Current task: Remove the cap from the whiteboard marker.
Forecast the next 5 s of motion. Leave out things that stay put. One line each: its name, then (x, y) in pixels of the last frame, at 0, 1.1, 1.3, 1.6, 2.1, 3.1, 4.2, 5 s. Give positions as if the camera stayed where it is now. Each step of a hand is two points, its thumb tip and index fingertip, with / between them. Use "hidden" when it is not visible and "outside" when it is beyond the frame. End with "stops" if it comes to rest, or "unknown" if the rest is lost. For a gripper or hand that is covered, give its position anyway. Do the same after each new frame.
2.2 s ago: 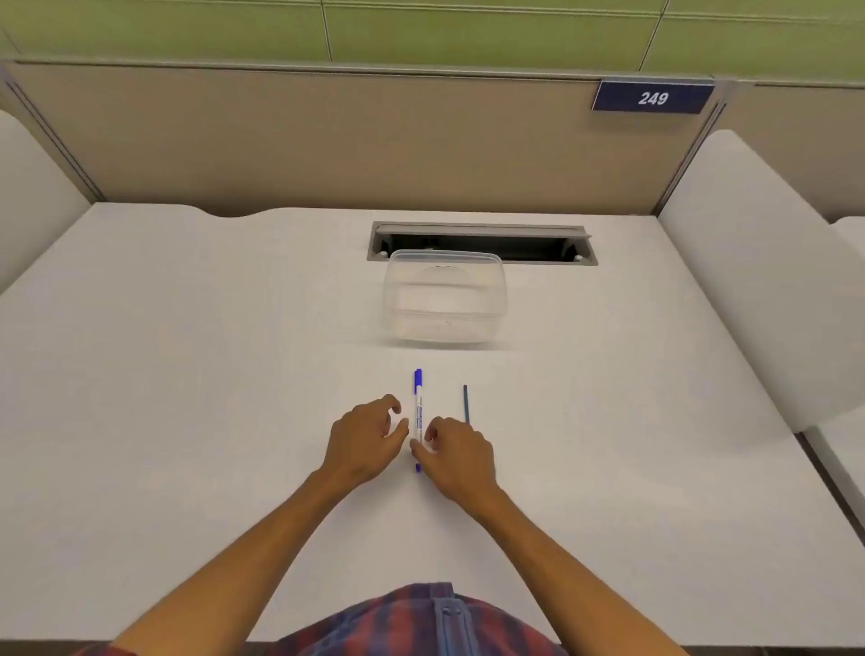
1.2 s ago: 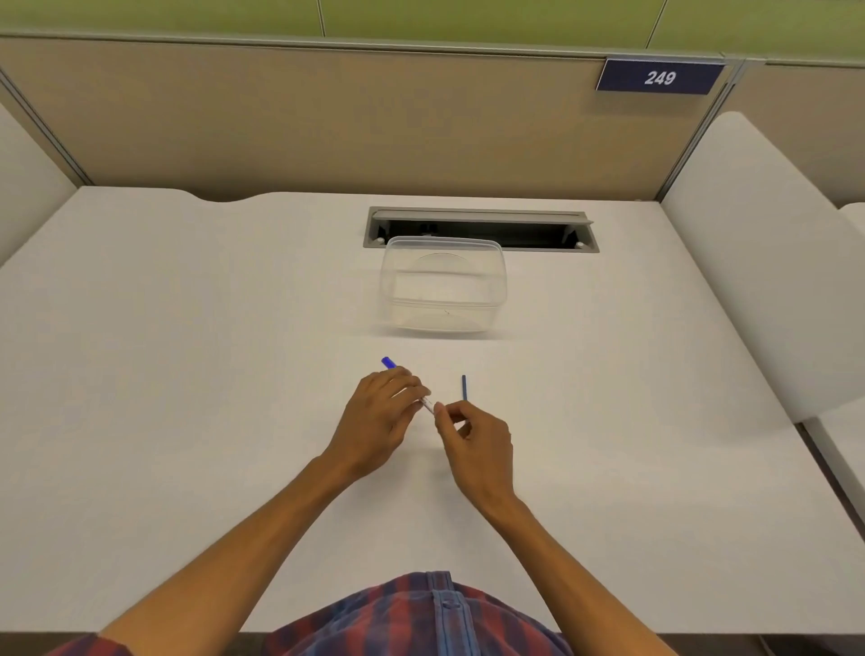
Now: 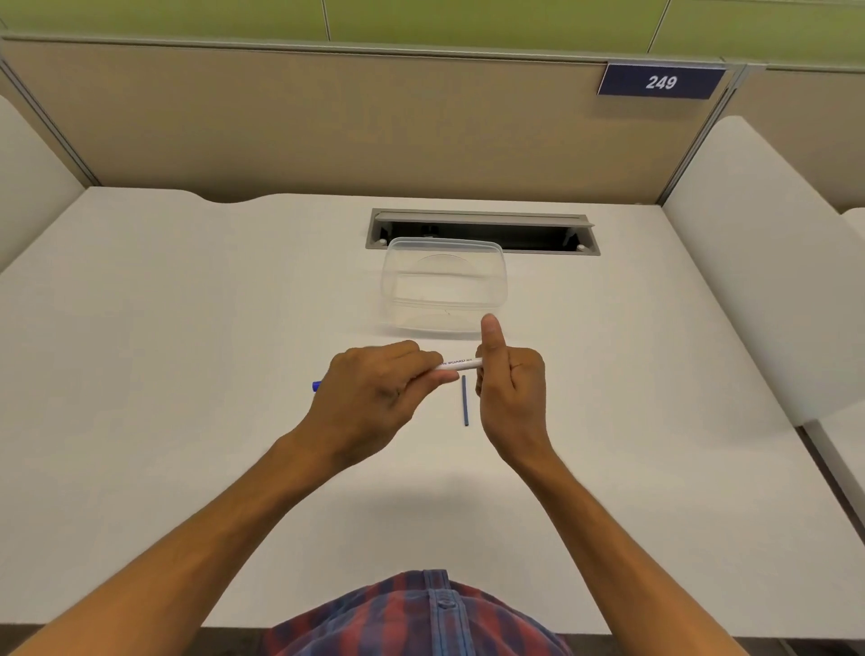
white marker with blue cap: (406, 372) (415, 355) (419, 372) (410, 343) (411, 339) (407, 333) (416, 346) (419, 356)
left hand: (450, 368)/(436, 374) (460, 346)/(449, 367) (450, 355)/(427, 398) (458, 354)/(443, 342) (451, 343)/(437, 347) (450, 333)/(422, 360) (449, 338)/(429, 368) (451, 344)/(429, 384)
right hand: (486, 320)/(492, 392) (500, 299)/(495, 372) (503, 302)/(494, 361) (492, 292)/(487, 366) (498, 290)/(494, 366) (491, 284)/(495, 363) (503, 289)/(490, 358) (500, 292)/(493, 357)

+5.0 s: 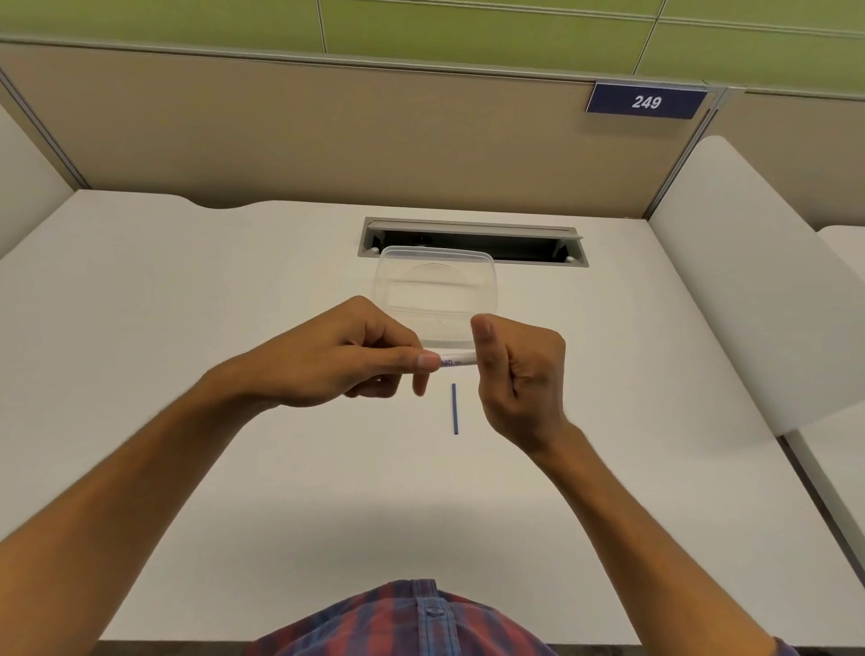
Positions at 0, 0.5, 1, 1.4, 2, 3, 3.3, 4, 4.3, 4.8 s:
white marker with blue cap: (409, 364) (388, 332) (405, 342) (392, 333) (388, 322) (386, 319) (399, 330) (383, 315) (401, 323) (377, 309)
left hand: (442, 352)/(419, 391) (434, 345)/(417, 343) (449, 343)/(432, 367) (442, 344)/(421, 346) (435, 339)/(413, 333) (432, 334)/(403, 332) (447, 334)/(413, 353) (428, 328)/(401, 321) (447, 323)/(419, 349) (428, 324)/(405, 314)
right hand: (489, 301)/(482, 365) (475, 293)/(477, 363) (492, 289)/(493, 360) (486, 287)/(490, 364) (483, 281)/(480, 354) (479, 289)/(477, 350) (488, 280)/(490, 359) (477, 288)/(469, 342) (495, 271)/(496, 351) (483, 289)/(470, 343)

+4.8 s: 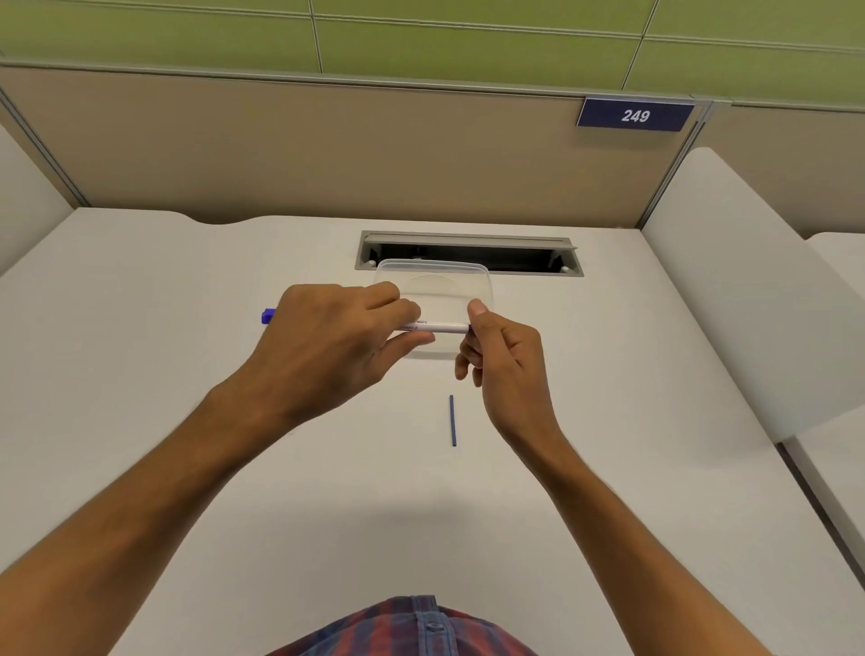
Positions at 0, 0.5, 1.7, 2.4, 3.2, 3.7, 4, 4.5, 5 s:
white marker with blue cap: (372, 323) (388, 332) (376, 326) (380, 336) (373, 333) stops
left hand: (423, 337)/(400, 328) (422, 328)/(423, 340) (412, 325)/(410, 330) stops
right hand: (476, 302)/(465, 356) (489, 309)/(471, 350) (478, 312)/(464, 350) (482, 312)/(464, 364) (480, 316)/(463, 350) (475, 321)/(464, 338) (474, 316)/(458, 353) (472, 322)/(463, 343) (468, 315)/(459, 340)

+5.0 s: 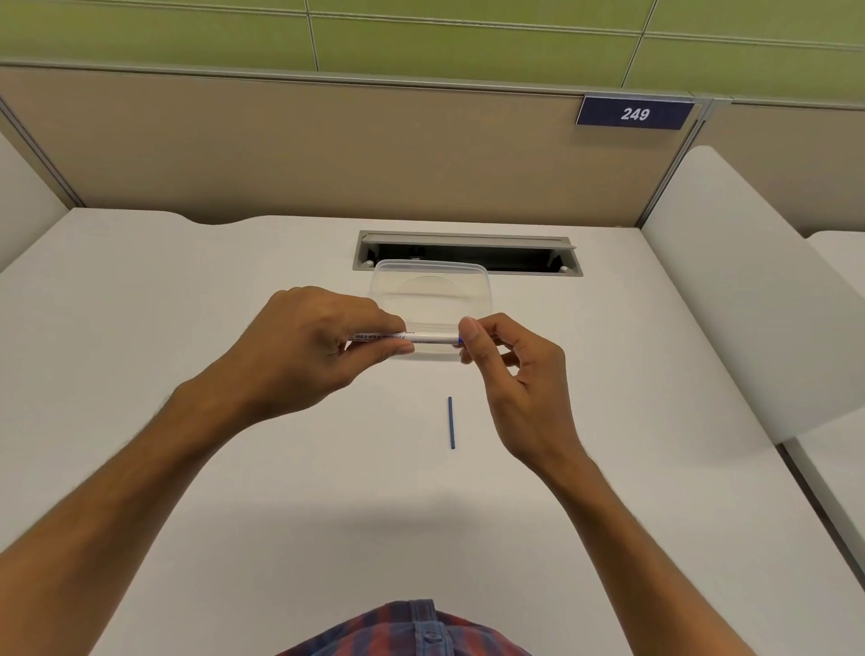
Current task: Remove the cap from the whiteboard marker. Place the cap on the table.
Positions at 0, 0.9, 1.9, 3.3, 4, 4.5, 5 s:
white marker with blue cap: (366, 337) (365, 338) (361, 338) (328, 341) (320, 385) (311, 406) (312, 409)
small blue marker end cap: (461, 339) (463, 343) hidden (445, 354) (419, 415) (412, 416) (408, 414)
left hand: (408, 339)/(407, 339) (406, 340)/(406, 341) (402, 339)/(402, 345) (371, 347)/(372, 347) (358, 385)/(360, 386) (345, 406)/(346, 411) (343, 405)/(346, 410)
right hand: (465, 320)/(456, 345) (472, 324)/(457, 366) (461, 333)/(450, 344) (466, 362)/(463, 347) (422, 424)/(425, 428) (415, 426)/(419, 432) (409, 423)/(417, 423)

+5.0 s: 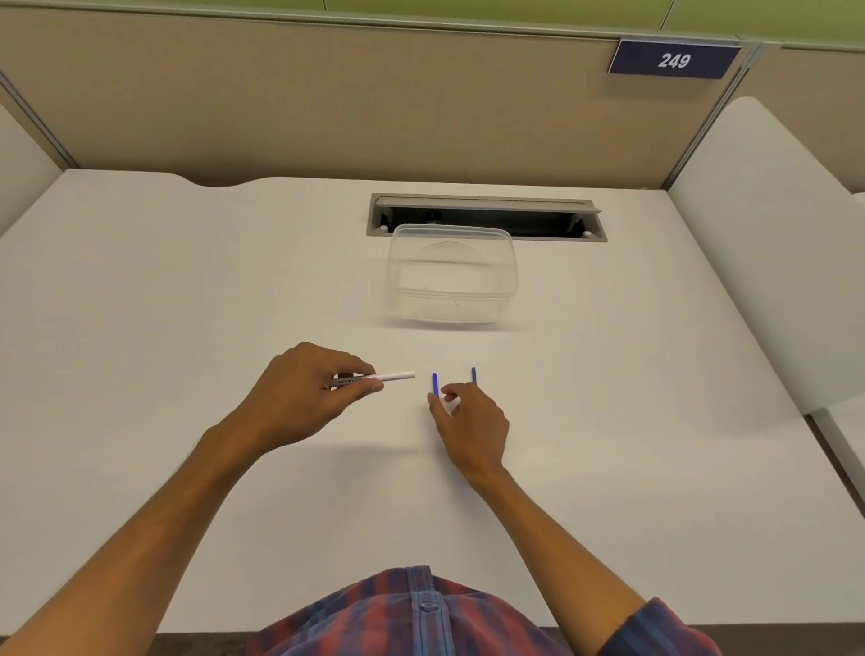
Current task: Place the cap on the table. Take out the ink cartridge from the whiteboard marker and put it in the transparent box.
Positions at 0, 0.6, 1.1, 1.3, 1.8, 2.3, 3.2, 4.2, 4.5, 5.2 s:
white marker with blue cap: (343, 381) (368, 389) (386, 392) (391, 373) (412, 361) (387, 396) (391, 386) (392, 400) (388, 399) (397, 380)
left hand: (377, 378)/(377, 382) (386, 387)/(388, 390) (368, 384)/(367, 382) (339, 347)/(335, 328) (341, 440)/(324, 403) stops
right hand: (436, 394)/(443, 394) (426, 385)/(424, 376) (409, 397)/(411, 392) (412, 393)/(411, 392) (400, 388)/(398, 384) (389, 415)/(389, 407) (386, 403)/(389, 394) (388, 421)/(390, 409) (388, 420)/(390, 406) (386, 401)/(390, 405)

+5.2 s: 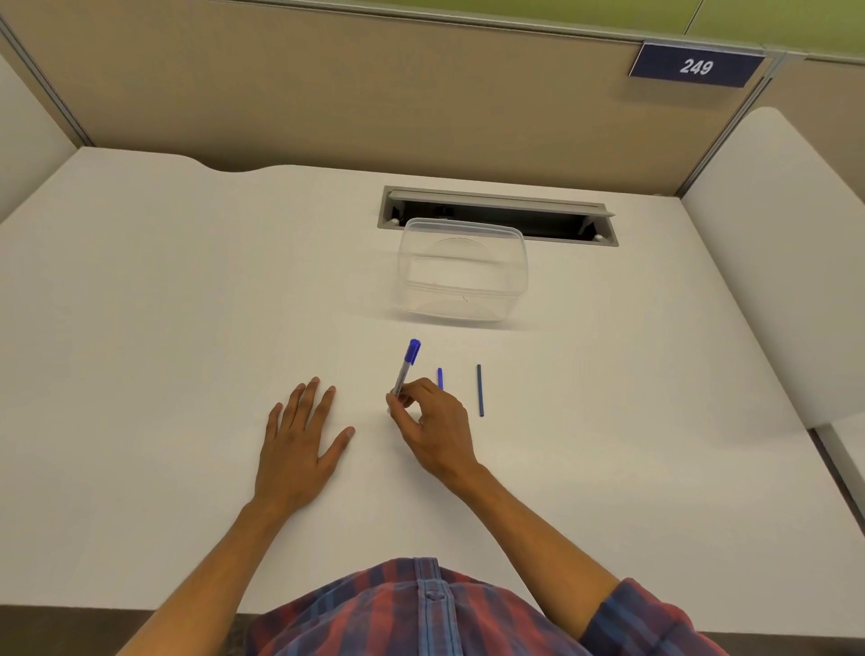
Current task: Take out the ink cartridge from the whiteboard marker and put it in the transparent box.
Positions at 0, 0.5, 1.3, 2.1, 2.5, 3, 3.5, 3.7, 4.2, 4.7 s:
white marker with blue cap: (404, 372) (400, 374) (393, 384) (413, 325) (413, 330) (385, 412) (354, 409) (339, 402) (329, 390) (338, 389)
thin dark blue ink cartridge: hidden hidden hidden (396, 399) (396, 399) (396, 399) (396, 399) (393, 396) (400, 361) (456, 257)
left hand: (348, 427)/(329, 391) (346, 427)/(328, 390) (346, 427)/(328, 391) (347, 427)/(329, 390) (346, 427)/(329, 391) (370, 426)/(369, 390) (340, 415)/(347, 404) (327, 407)/(333, 395) (318, 396)/(324, 386) (330, 396)/(334, 386)
right hand: (392, 393)/(395, 397) (386, 386)/(391, 386) (385, 400)/(391, 404) (399, 350)/(399, 359) (410, 360)/(411, 370) (402, 412)/(404, 410) (406, 411)/(398, 384) (409, 397)/(399, 382) (411, 362)/(408, 364) (458, 254)/(458, 253)

